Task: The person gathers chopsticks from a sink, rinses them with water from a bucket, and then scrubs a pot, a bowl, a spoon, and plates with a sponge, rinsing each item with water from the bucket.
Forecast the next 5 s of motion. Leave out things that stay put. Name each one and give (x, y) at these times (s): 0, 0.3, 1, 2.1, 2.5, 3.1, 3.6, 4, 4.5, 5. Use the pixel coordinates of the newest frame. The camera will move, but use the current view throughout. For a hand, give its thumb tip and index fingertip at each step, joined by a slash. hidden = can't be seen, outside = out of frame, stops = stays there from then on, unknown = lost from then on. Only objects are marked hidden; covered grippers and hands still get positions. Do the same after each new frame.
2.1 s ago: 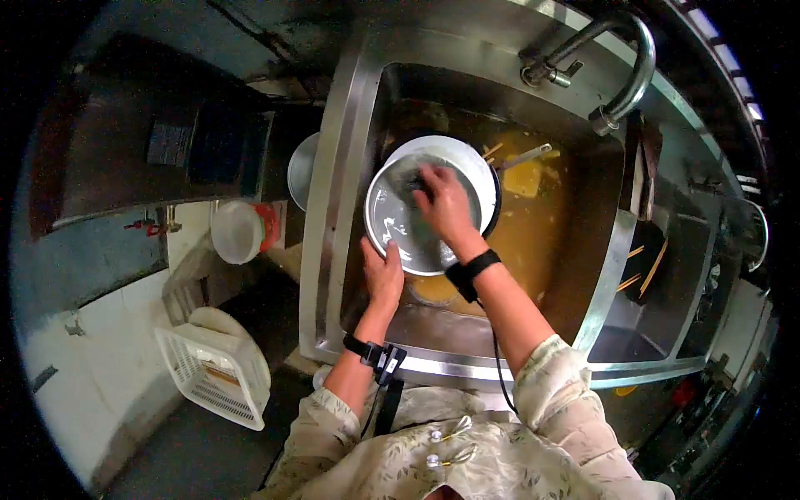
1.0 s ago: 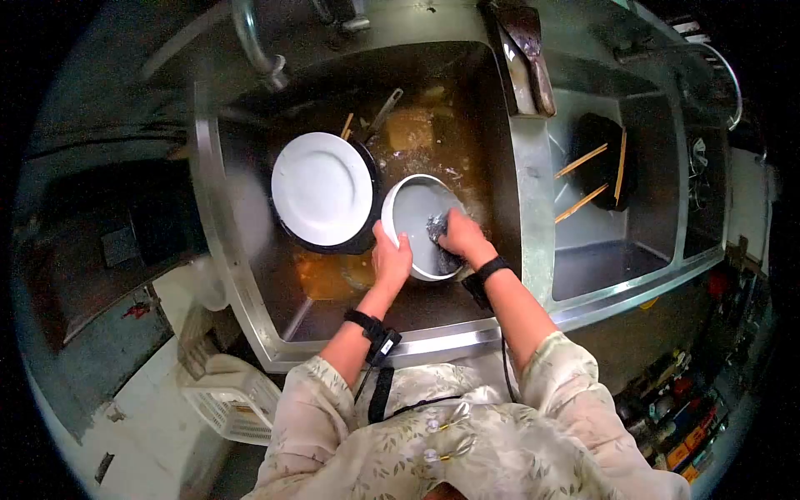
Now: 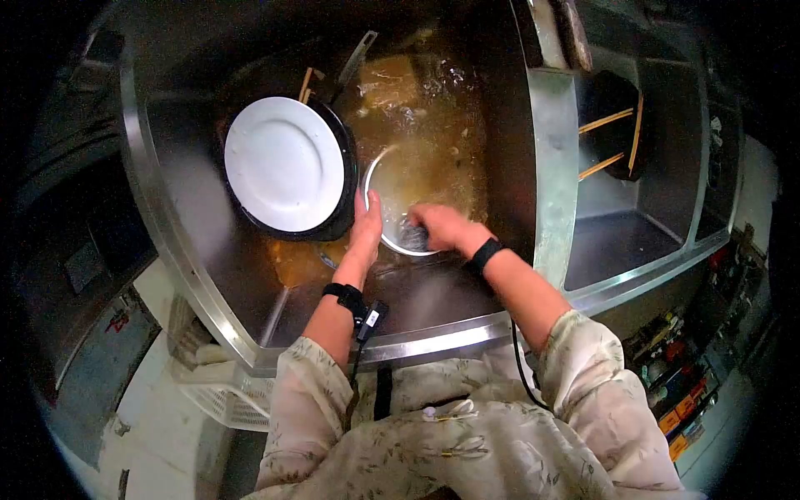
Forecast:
white deep ceramic dish: (416, 200) (409, 205) (412, 198) (419, 193) (422, 198) (424, 198) (418, 191) (423, 195) (430, 204) (353, 224)
steel wool scrubber: (414, 232) (384, 178) (415, 236) (394, 233) (427, 236) (432, 202) (411, 203) (392, 205) (469, 188) hidden
left hand: (372, 188)/(364, 184) (365, 194)/(360, 195) (366, 189)/(367, 191) (367, 183)/(382, 185) (379, 183)/(381, 181) (375, 177)/(376, 180) (377, 176)/(371, 176) (378, 178)/(380, 179) (389, 230)/(383, 171) (300, 304)/(266, 234)
right hand: (430, 235)/(415, 215) (399, 172)/(384, 157) (426, 233)/(413, 217) (390, 220)/(385, 202) (436, 238)/(438, 227) (430, 167)/(440, 159) (450, 202)/(448, 195) (401, 211)/(395, 195) (454, 220)/(459, 187) (407, 190)/(396, 172)

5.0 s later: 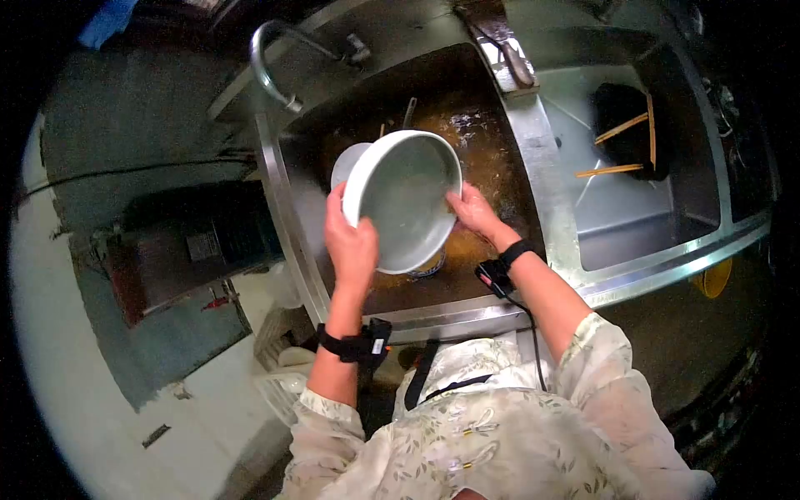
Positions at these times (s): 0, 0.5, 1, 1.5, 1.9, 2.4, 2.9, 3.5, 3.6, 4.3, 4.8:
white deep ceramic dish: (402, 201) (401, 236) (403, 228) (414, 261) (417, 250) (416, 266) (383, 262) (347, 252) (351, 251) (416, 241) (413, 233)
steel wool scrubber: hidden hidden hidden hidden hidden hidden (498, 222) (502, 216) (485, 216) (435, 182) (417, 191)
left hand: (363, 219)/(351, 182) (358, 259)/(355, 227) (364, 240)/(372, 243) (359, 223)/(371, 204) (358, 209)/(375, 192) (341, 260)/(361, 247) (327, 289)/(342, 264) (335, 273)/(334, 255) (348, 271)/(347, 255) (422, 258)/(418, 245) (416, 252)/(412, 235)
right hand: (444, 193)/(440, 185) (454, 222)/(449, 223) (454, 237)/(447, 216) (466, 228)/(462, 212) (469, 222)/(469, 204) (463, 221)/(462, 200) (422, 222)/(419, 195) (495, 223)/(499, 215) (478, 206)/(481, 197) (419, 178)/(424, 169) (409, 192)/(413, 179)

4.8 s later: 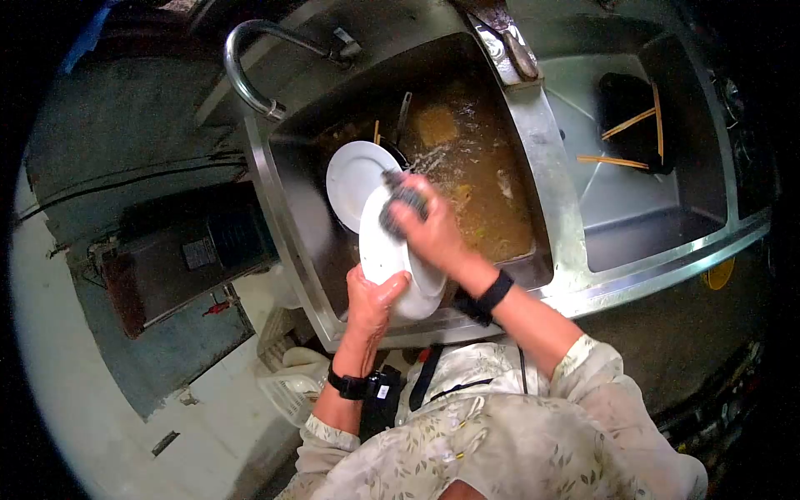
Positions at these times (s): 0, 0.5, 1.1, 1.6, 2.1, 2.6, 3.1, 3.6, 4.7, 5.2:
white deep ceramic dish: (401, 250) (401, 246) (401, 260) (394, 267) (385, 270) (391, 262) (357, 244) (348, 235) (457, 184) (463, 183)
steel wool scrubber: (404, 205) (456, 239) (436, 192) (402, 184) (428, 211) (427, 196) (374, 274) (378, 265) (540, 223) (552, 227)
left hand: (405, 272)/(401, 251) (406, 293)/(399, 268) (384, 276)/(385, 244) (394, 292)/(393, 272) (381, 299)/(376, 270) (357, 276)/(364, 250) (332, 246)/(334, 228) (321, 251)/(322, 226) (465, 225)/(490, 204) (469, 218)/(481, 212)
right hand: (395, 205)/(400, 189) (446, 193)/(426, 197) (420, 185)/(419, 184) (386, 189)/(379, 167) (409, 192)/(402, 192) (402, 186)/(400, 190) (371, 278)/(348, 242) (393, 264)/(360, 235) (553, 200)/(530, 184) (564, 208)/(547, 189)

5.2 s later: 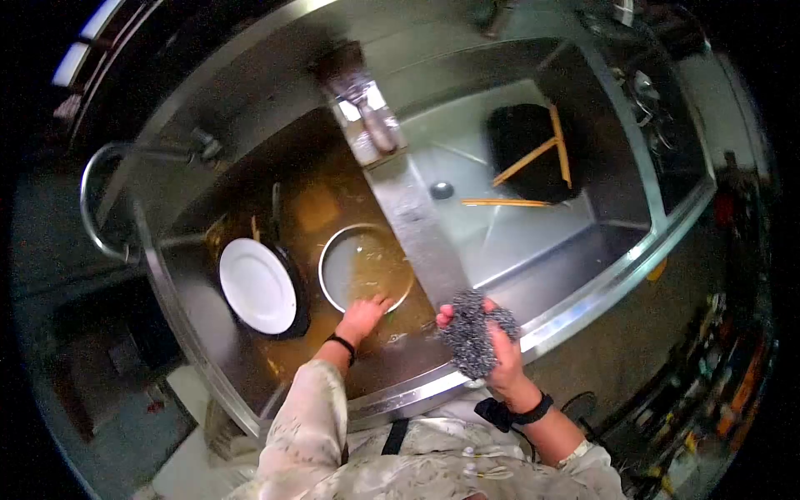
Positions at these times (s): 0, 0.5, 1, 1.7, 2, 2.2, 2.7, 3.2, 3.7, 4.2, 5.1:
white deep ceramic dish: (365, 270) (362, 328) (515, 278) (499, 252) (513, 251) (538, 284) stops
steel wool scrubber: (475, 334) (480, 343) (582, 364) (595, 377) (603, 376) (595, 393) (392, 388) (322, 321) (229, 134) stops
blue-and-white patterned bowl: hidden hidden (341, 368) (341, 368) (341, 368) (341, 368) (341, 368) (341, 368) (358, 367) (355, 356) (371, 363)
left hand: (378, 308)/(390, 298) (351, 344)/(350, 319) (512, 376)/(489, 285) (500, 280)/(504, 274) (521, 297)/(525, 290) (518, 364)/(525, 343) (308, 397)/(300, 378) (333, 381)/(330, 389) (340, 369)/(339, 379) (343, 351)/(334, 338) (357, 366)/(359, 357)
right hand: (488, 317)/(464, 295) (505, 331)/(474, 302) (617, 334)/(584, 328) (619, 359)/(616, 341) (627, 346)/(614, 330) (637, 353)/(614, 339) (401, 342)/(373, 346) (316, 252)/(303, 272) (243, 70)/(283, 67) (342, 201)/(352, 177) (369, 349)/(371, 334)

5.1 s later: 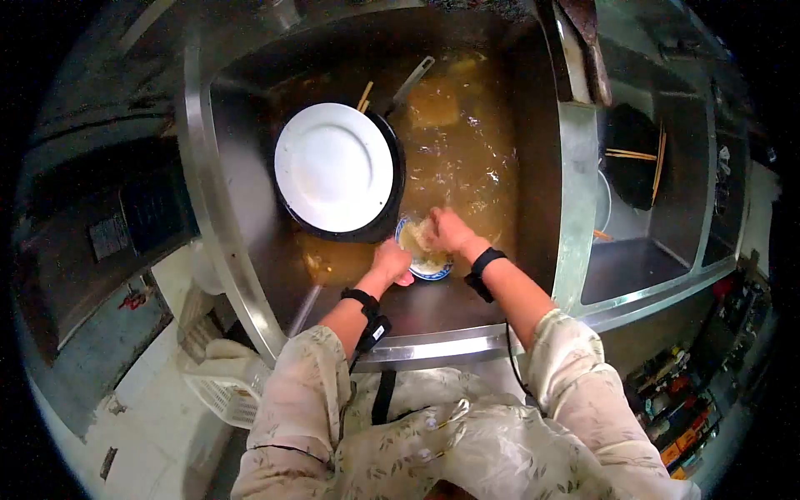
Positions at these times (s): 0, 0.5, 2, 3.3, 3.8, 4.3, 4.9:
blue-and-white patterned bowl: (426, 246) (436, 247) (430, 194) (385, 206) (366, 203) (378, 201) (460, 181)
beige dishwashing sponge: (424, 236) (437, 238) (419, 217) (409, 227) (473, 152) (363, 238) (495, 203)
left hand: (408, 248)/(409, 242) (423, 236)/(423, 232) (412, 220)/(411, 205) (339, 211)/(362, 190) (321, 220)/(333, 200) (356, 217)/(363, 198) (421, 197)/(423, 168)
right hand: (425, 233)/(429, 221) (435, 239)/(438, 229) (420, 207)/(409, 177) (412, 215)/(411, 180) (463, 150)/(465, 141) (372, 232)/(358, 217) (496, 195)/(504, 149)

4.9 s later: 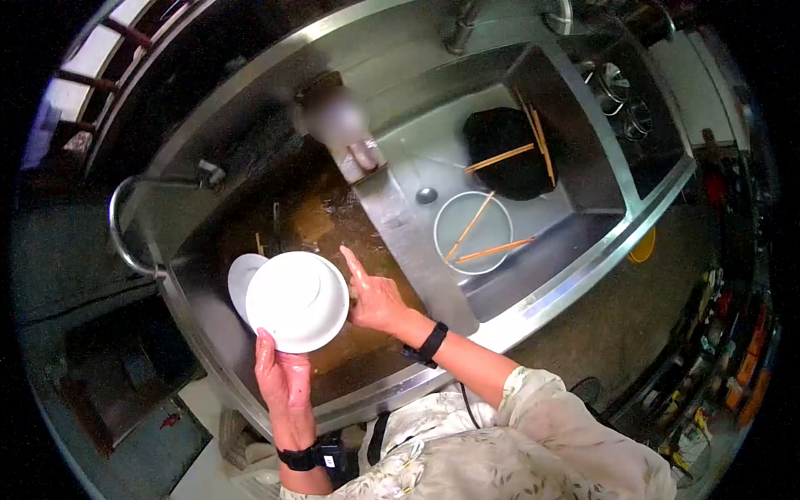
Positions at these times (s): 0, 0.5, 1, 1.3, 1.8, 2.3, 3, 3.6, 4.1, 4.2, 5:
blue-and-white patterned bowl: (298, 301) (470, 157) (404, 169) stops
flat white plate: (248, 285) (248, 285) (258, 303) (264, 299) (265, 300) (261, 305) (288, 318) (351, 301) (346, 284) (347, 288) (354, 290)
beige dishwashing sponge: (354, 295) (463, 225) (458, 208) (448, 219) (313, 316) (313, 303) (369, 317) (365, 261) (338, 310) (361, 308) (390, 272)
left hand: (262, 328)/(269, 305) (331, 290)/(343, 280) (286, 332)/(286, 330) (277, 328)/(278, 323) (271, 327)/(274, 322) (276, 330)/(280, 326) (290, 335)/(294, 330) (348, 315)/(352, 311) (325, 304)/(346, 295) (327, 303)/(348, 295) (344, 301)/(355, 298)
right hand: (354, 288)/(342, 251) (458, 193)/(453, 203) (447, 189)/(441, 195) (431, 187)/(419, 188) (291, 297)/(294, 280) (288, 293)/(300, 289) (343, 293)/(357, 299) (368, 269)/(364, 248) (339, 316)/(335, 308) (359, 309)/(356, 303) (380, 283)/(380, 270)

